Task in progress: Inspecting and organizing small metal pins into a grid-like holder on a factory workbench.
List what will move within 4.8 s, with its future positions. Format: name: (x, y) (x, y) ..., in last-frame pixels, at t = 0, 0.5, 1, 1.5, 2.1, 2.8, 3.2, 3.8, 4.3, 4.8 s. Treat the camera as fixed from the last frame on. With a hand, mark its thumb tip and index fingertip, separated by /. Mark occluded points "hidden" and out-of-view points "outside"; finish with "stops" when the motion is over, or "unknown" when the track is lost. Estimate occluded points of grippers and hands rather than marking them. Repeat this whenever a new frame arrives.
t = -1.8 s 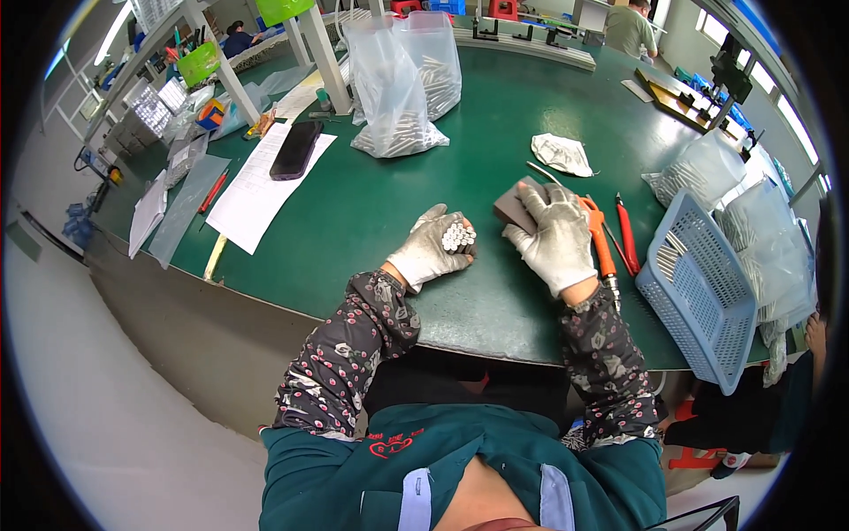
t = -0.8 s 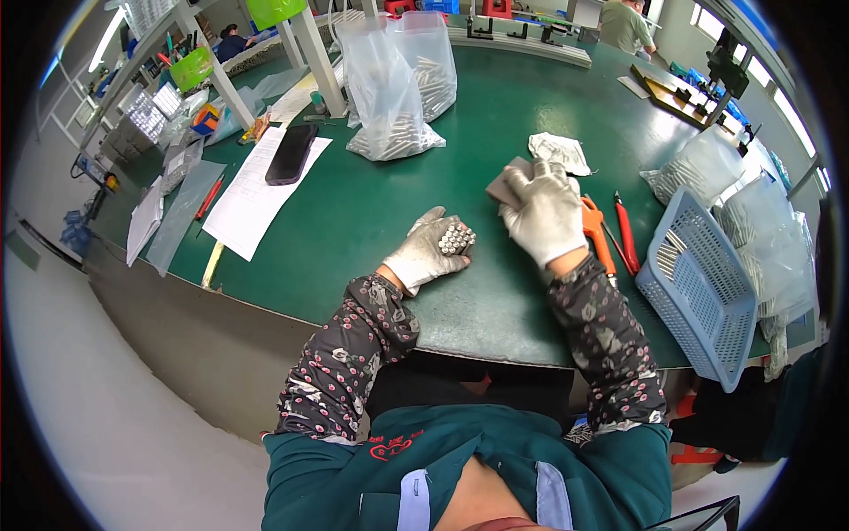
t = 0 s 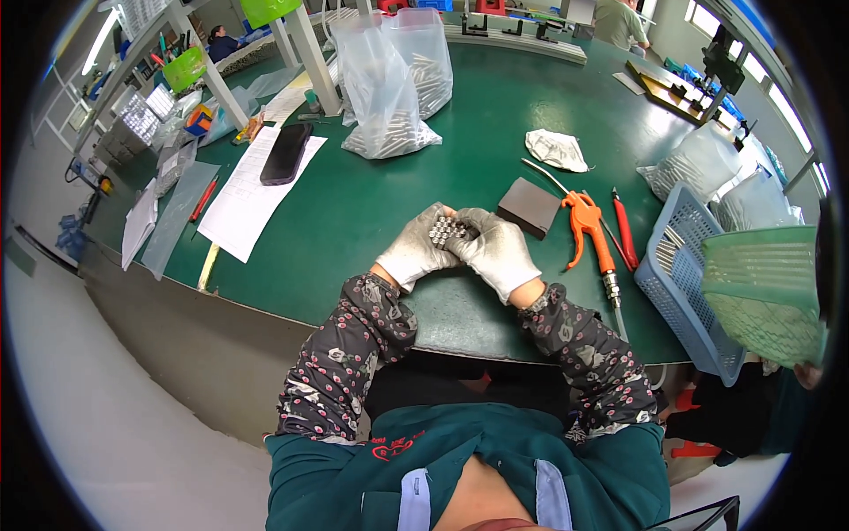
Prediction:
thin metal file with red handle: (610, 235) hidden hidden hidden hidden (596, 172) (511, 207) (488, 188) (489, 192) (496, 190)
left hand: (462, 264)/(456, 219) (452, 262)/(448, 233) (457, 263)/(453, 233) (446, 265)/(444, 231) (455, 267)/(452, 235) (456, 264)/(452, 232) (458, 263)/(453, 234) (461, 263)/(459, 232) (462, 263)/(457, 237) (459, 267)/(458, 240)
right hand: (448, 238)/(456, 218) (579, 170)/(576, 166) (618, 191)/(616, 192) (587, 197)/(591, 198) (595, 196)/(600, 193) (601, 174)/(604, 175) (471, 206)/(474, 205) (450, 222)/(462, 205) (452, 227)/(461, 208) (458, 213)/(467, 198)

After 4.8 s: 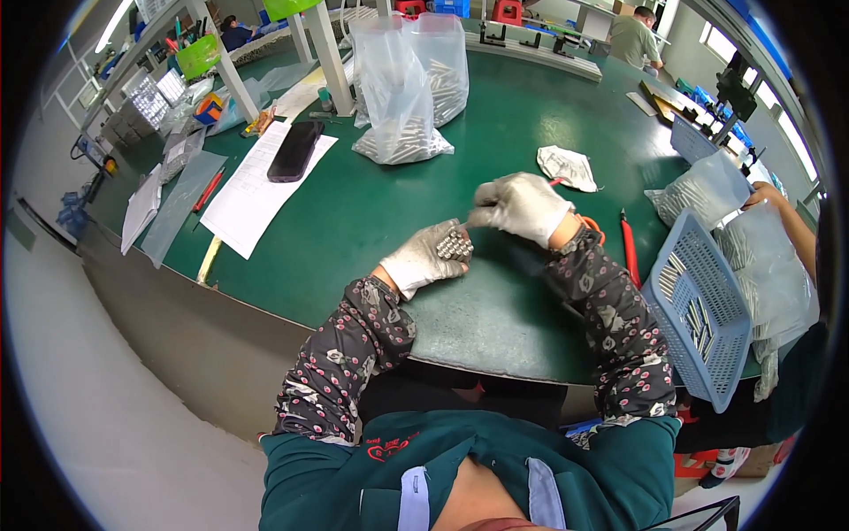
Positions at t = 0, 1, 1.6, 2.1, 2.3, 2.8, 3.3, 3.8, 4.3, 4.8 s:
thin metal file with red handle: (515, 203) (516, 237) (531, 232) (521, 227) (513, 231) (543, 213) (523, 215) (528, 210) (497, 224) (500, 216)
right hand: (471, 224)/(481, 209) (472, 231)/(485, 228) (490, 230)/(499, 228) (479, 235)/(489, 225) (467, 242)/(478, 229) (496, 217)/(511, 214) (470, 222)/(489, 213) (482, 217)/(498, 209) (455, 245)/(472, 229) (455, 234)/(472, 220)

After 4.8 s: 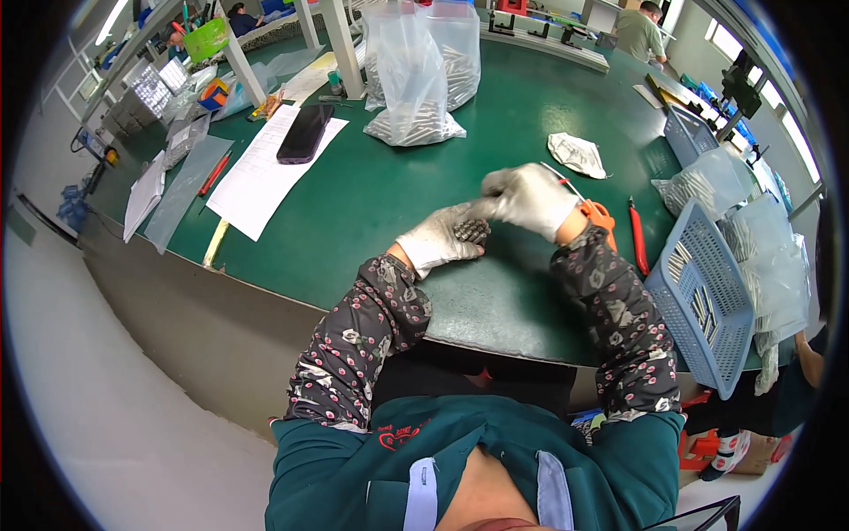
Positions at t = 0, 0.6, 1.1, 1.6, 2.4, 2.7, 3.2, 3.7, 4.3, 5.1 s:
gray-brown sanding block: (560, 202) (560, 202) (560, 202) (560, 202) (494, 231) (478, 233) (477, 233) (483, 215) (559, 217) (546, 215)
thin metal file with red handle: (517, 199) (521, 209) (542, 189) (564, 162) (606, 206) stops
left hand: (479, 258)/(482, 230) (482, 260)/(491, 226) (484, 260)/(499, 228) (485, 264)/(489, 237) (477, 261)/(478, 230) (484, 262)/(482, 213) (481, 258)/(479, 213) (483, 255)/(477, 205) (485, 256)/(477, 209) (479, 251)/(476, 222)
right hand: (472, 216)/(487, 203) (468, 232)/(486, 214) (483, 219)/(509, 202) (519, 172)/(539, 164) (499, 249)/(492, 203) (482, 244)/(476, 211) (472, 255)/(468, 231) (485, 220)/(483, 204) (475, 241)/(482, 215) (534, 239)/(534, 186)

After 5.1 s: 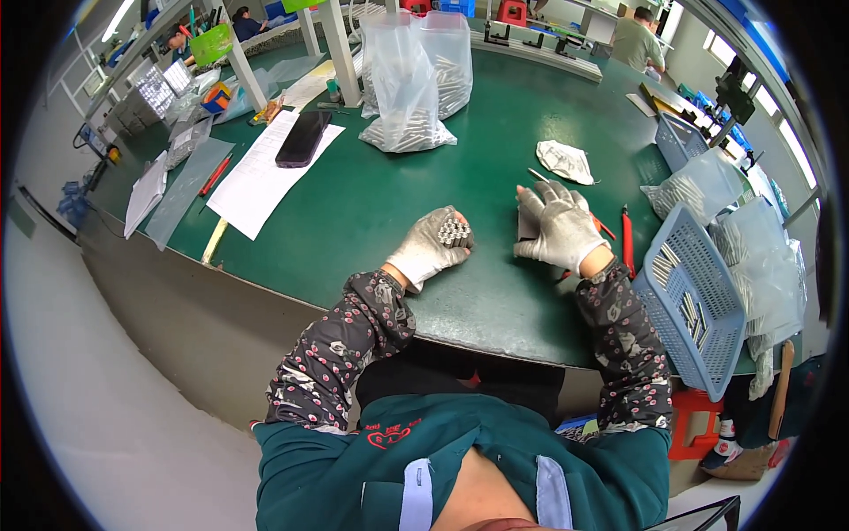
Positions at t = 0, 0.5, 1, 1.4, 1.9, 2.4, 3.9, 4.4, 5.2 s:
gray-brown sanding block: (533, 220) (486, 209) (476, 211) (460, 231) (521, 203) (503, 218) (511, 229) (519, 201) (525, 206)
right hand: (522, 244)/(523, 192) (464, 244)/(474, 198) (465, 239)/(469, 201) (462, 235)/(470, 196) (506, 221)/(522, 191) (495, 242)/(504, 188) (504, 244)/(512, 212) (507, 213)/(515, 187) (591, 245)/(608, 242)

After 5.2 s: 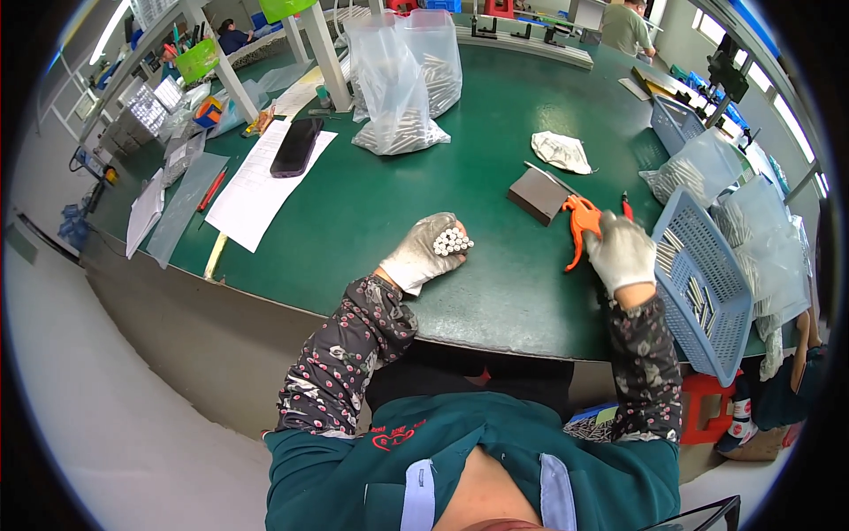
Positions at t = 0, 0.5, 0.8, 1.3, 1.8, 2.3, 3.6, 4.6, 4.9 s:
orange air blow gun: (584, 222) (578, 224) (616, 213) (597, 286) (562, 294) (564, 290) (560, 294) stops
right hand: (589, 234)/(606, 229) (597, 260)/(605, 243) (610, 269)/(597, 252) (584, 349)/(559, 298) (564, 340)/(567, 323) (570, 336)/(577, 318) (567, 340)/(575, 318) stops

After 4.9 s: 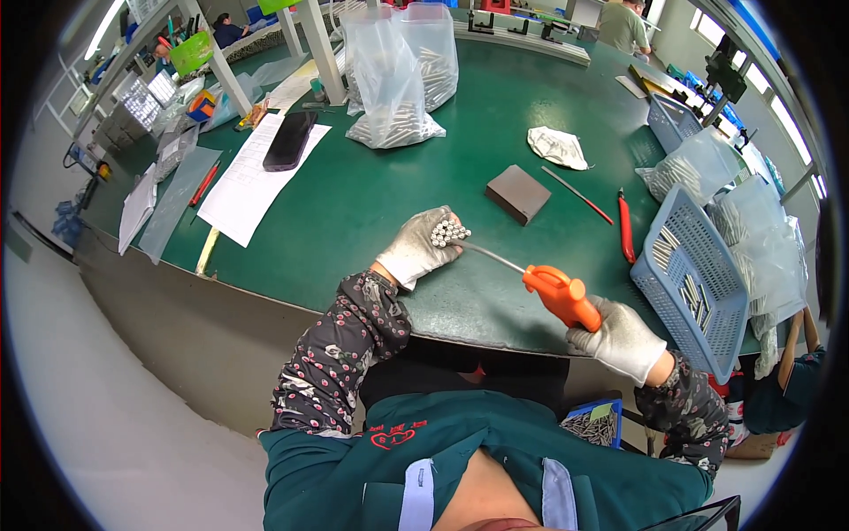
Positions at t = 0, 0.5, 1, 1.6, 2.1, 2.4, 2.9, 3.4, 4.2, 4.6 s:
bundle of small metal pins: (448, 234) (448, 232) (446, 232) (447, 231) (442, 229) (436, 222) (438, 226) (426, 222) stops
orange air blow gun: (561, 295) (570, 290) (575, 288) (554, 286) (581, 235) (585, 215) (568, 221) stops
left hand: (457, 254)/(456, 231) (458, 254)/(457, 231) (454, 252)/(454, 229) (458, 251)/(452, 233) (456, 253)/(454, 225) (455, 246)/(451, 218) (454, 249)/(447, 222) (443, 244)/(435, 215) stops
right hand: (567, 338)/(569, 318) (579, 336)/(582, 314) (580, 329)/(584, 311) (564, 327)/(568, 306) (585, 275)/(584, 258) (592, 255)/(596, 226) (471, 252)/(472, 228) (435, 231)/(440, 213) (441, 239)/(442, 224) (438, 236)/(442, 220)

